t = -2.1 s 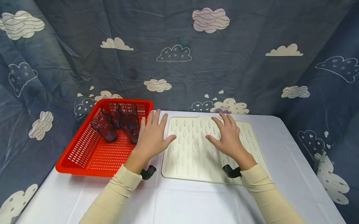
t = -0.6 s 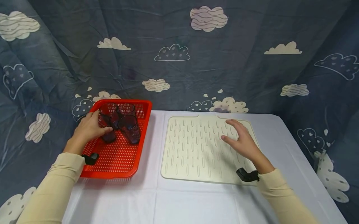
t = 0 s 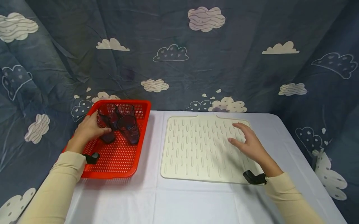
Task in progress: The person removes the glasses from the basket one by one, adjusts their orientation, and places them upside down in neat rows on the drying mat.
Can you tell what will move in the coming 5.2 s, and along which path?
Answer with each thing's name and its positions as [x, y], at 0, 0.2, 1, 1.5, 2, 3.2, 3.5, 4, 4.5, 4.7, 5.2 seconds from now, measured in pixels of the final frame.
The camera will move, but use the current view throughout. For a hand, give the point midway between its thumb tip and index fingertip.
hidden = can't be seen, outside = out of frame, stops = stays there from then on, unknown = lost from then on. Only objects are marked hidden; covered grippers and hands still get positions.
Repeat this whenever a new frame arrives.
smoky blue drinking glass: [105, 128] [105, 128] [104, 130] [101, 134] [96, 125] [130, 104] [141, 106] [168, 119] [183, 129] [187, 132] [197, 136]
left hand: [110, 122] [110, 123] [110, 126] [106, 127] [99, 117] [127, 95] [138, 98] [164, 111] [180, 122] [183, 125] [191, 128]
right hand: [235, 131] [237, 131] [236, 133] [238, 133] [237, 134] [240, 133] [238, 133] [233, 133] [228, 135] [226, 135] [217, 138]

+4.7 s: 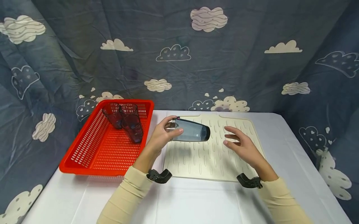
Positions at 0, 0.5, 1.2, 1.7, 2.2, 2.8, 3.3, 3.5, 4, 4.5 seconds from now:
smoky blue drinking glass: [190, 131] [199, 135] [201, 137] [203, 135] [223, 123] [249, 112] [253, 109] [255, 109] stops
left hand: [185, 124] [193, 127] [193, 129] [194, 127] [187, 126] [179, 126] [178, 127] [178, 127] [180, 127] [183, 128]
right hand: [228, 134] [219, 136] [215, 138] [217, 137] [236, 126] [263, 115] [267, 111] [270, 108] [269, 103] [265, 102]

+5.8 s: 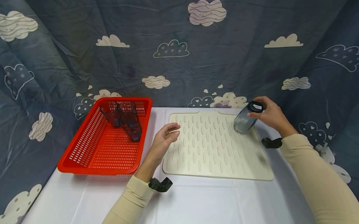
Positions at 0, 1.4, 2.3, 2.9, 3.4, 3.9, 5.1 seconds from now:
left hand: [184, 128] [183, 132] [186, 134] [182, 135] [161, 126] [142, 116] [139, 117]
right hand: [254, 107] [251, 109] [251, 108] [250, 104] [232, 112] [214, 124] [212, 133]

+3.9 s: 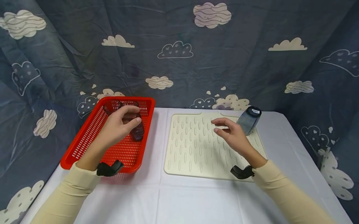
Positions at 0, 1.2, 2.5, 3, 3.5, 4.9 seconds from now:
smoky blue drinking glass: [135, 128] [134, 125] [134, 126] [135, 127] [133, 126] [161, 115]
left hand: [146, 115] [142, 117] [141, 126] [140, 127] [136, 122] [156, 107]
right hand: [217, 125] [214, 134] [218, 134] [221, 135] [230, 134] [234, 138]

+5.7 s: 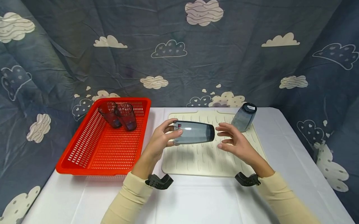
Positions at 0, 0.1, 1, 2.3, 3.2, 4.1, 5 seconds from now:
smoky blue drinking glass: [193, 133] [196, 135] [202, 139] [223, 101] [218, 108] [216, 115] [216, 117]
left hand: [186, 125] [188, 127] [194, 132] [178, 132] [176, 134] [178, 136] [181, 138]
right hand: [222, 134] [223, 133] [216, 139] [237, 98] [228, 102] [221, 106] [220, 108]

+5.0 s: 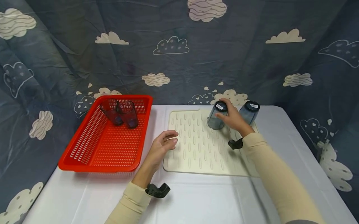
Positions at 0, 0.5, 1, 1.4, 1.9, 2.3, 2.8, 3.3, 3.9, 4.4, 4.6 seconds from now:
left hand: [182, 136] [181, 134] [178, 133] [173, 131] [154, 121] [130, 106] [118, 103] [113, 106] [117, 106] stops
right hand: [222, 106] [224, 102] [231, 113] [237, 127] [231, 133] [227, 135] [224, 135] [224, 136] stops

